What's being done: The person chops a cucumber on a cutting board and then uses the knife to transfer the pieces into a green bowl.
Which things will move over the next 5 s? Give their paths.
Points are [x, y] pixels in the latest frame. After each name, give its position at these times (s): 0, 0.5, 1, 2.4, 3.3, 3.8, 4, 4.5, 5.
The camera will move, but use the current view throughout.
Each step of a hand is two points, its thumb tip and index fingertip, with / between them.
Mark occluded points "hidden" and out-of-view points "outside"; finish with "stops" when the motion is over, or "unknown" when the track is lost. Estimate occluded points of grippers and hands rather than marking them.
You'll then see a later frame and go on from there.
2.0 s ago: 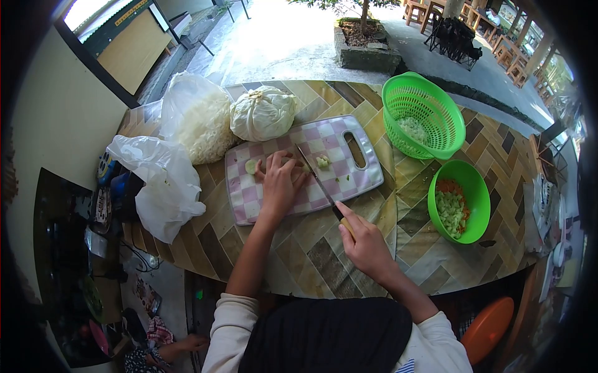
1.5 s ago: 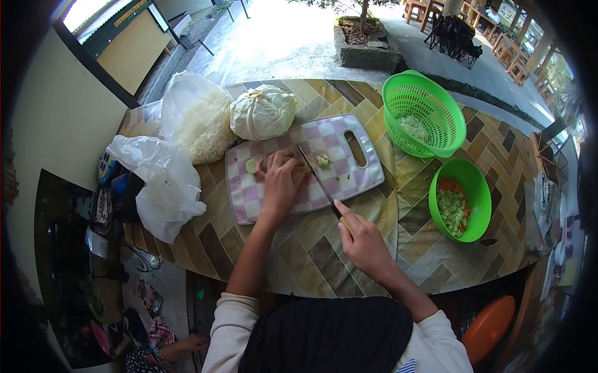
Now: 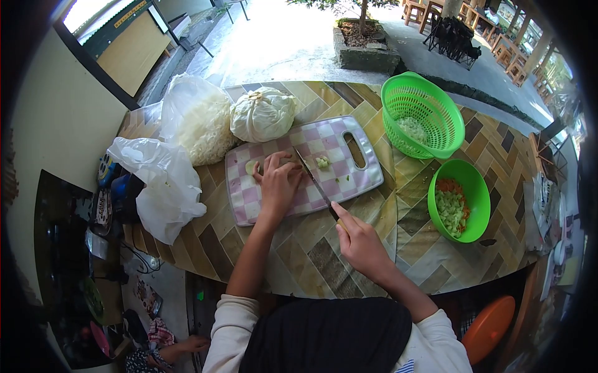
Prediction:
kitchen knife with wooden handle: [323, 196] [325, 194] [325, 195] [330, 197] [331, 200] [330, 197] [332, 194] [355, 190] [345, 199]
left hand: [300, 176]/[299, 170] [303, 177]/[298, 168] [301, 175]/[299, 168] [302, 171]/[298, 164] [310, 173]/[303, 156] [285, 155]/[282, 145] [289, 163]/[287, 153] [303, 173]/[301, 167] [306, 173]/[303, 166]
right hand: [337, 228]/[335, 200] [341, 227]/[337, 199] [339, 228]/[336, 200] [346, 230]/[342, 205] [349, 233]/[342, 211] [353, 229]/[350, 206] [354, 226]/[352, 205] [374, 219]/[372, 206] [368, 218]/[363, 209]

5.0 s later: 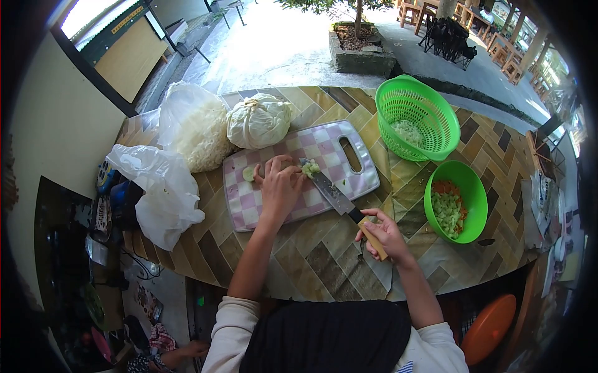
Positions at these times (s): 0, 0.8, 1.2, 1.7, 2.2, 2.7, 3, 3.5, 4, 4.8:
kitchen knife with wooden handle: [341, 203] [359, 210] [435, 237] [478, 244] [473, 237] [462, 227] [382, 208] [337, 203] [339, 211] [473, 233]
pile of diced cucumber: [310, 169] [321, 165] [398, 173] [447, 209] stops
left hand: [303, 179]/[299, 172] [292, 168]/[292, 151] [378, 163]/[383, 142] [448, 188]/[459, 171] [453, 194]/[461, 182] [429, 193]/[437, 182] [330, 185]/[329, 174] [288, 183]/[289, 176] [292, 173]/[292, 168] [400, 177]/[407, 157]
right hand: [365, 221]/[360, 213] [389, 231]/[380, 221] [457, 266]/[451, 251] [483, 280]/[488, 262] [474, 276]/[482, 260] [466, 270]/[473, 251] [403, 241]/[400, 220] [360, 227]/[354, 207] [363, 229]/[355, 214] [483, 273]/[487, 251]

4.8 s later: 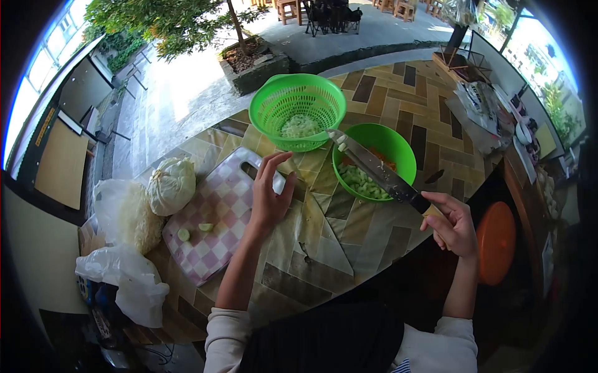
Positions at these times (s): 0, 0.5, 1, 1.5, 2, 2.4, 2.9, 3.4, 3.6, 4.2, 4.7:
kitchen knife with wooden handle: [394, 185] [419, 190] [426, 192] [378, 191] [256, 225] [250, 229] [247, 226] [234, 238] stops
cucumber chunk: [206, 227] [206, 227] [206, 227] [206, 227] [206, 227] [216, 225] [218, 225] stops
left hand: [293, 175]/[289, 154] [363, 178]/[364, 165] [379, 193]/[381, 182] [310, 210]/[313, 194] [207, 235]/[199, 224] [218, 234]/[208, 226] [218, 236]/[208, 226] [221, 230]/[213, 222] stops
right hand: [428, 216]/[421, 193] [446, 226]/[445, 202] [449, 224]/[450, 205] [410, 226]/[405, 208] [286, 242]/[278, 224] [285, 246]/[266, 226] [276, 244]/[258, 222] [260, 256]/[243, 235] [259, 258]/[242, 238] stops

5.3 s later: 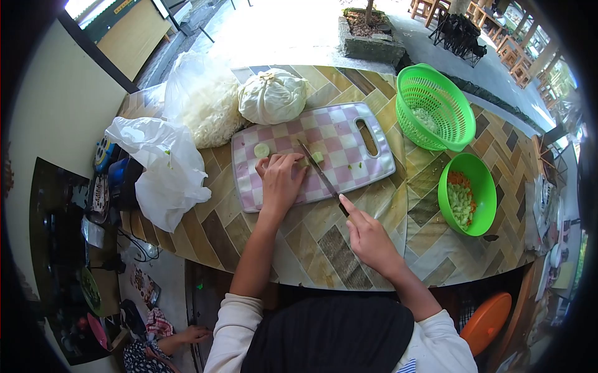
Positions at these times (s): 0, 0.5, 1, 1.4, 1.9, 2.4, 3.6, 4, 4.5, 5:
kitchen knife with wooden handle: [332, 189] [324, 188] stops
right hand: [348, 224]/[343, 194] [339, 223]/[335, 191] [336, 226]/[332, 194] [335, 231]/[329, 196] [333, 228]/[326, 193] stops

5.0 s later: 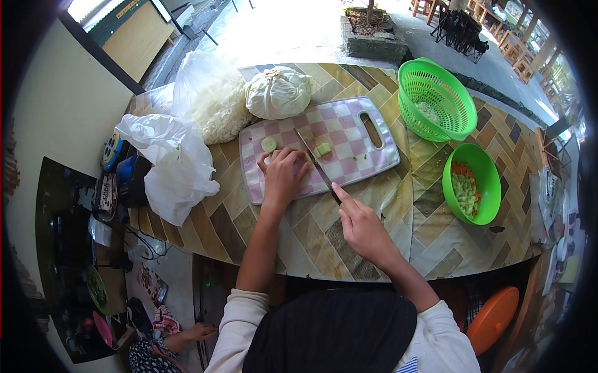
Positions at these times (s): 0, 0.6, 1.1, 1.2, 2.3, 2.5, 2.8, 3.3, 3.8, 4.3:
kitchen knife with wooden handle: [326, 179] [324, 179] [323, 179] [322, 178] [350, 170] [348, 168] [357, 161] [357, 167] [360, 164] [349, 165]
cucumber chunk: [308, 157] [308, 157] [308, 158] [309, 157] [314, 146] [313, 145] [315, 148] [314, 153] [324, 148] [325, 147]
left hand: [308, 165]/[303, 156] [308, 163]/[302, 157] [307, 163]/[303, 158] [307, 163]/[303, 158] [308, 144]/[307, 133] [306, 141]/[315, 132] [306, 145]/[306, 136] [303, 153]/[296, 141] [330, 152]/[324, 142] [330, 150]/[322, 142]
right hand: [340, 212]/[335, 181] [338, 214]/[332, 182] [337, 211]/[331, 183] [335, 210]/[330, 182] [371, 199]/[362, 170] [373, 197]/[363, 169] [379, 191]/[371, 163] [372, 196]/[366, 170] [375, 196]/[371, 167] [363, 198]/[358, 168]

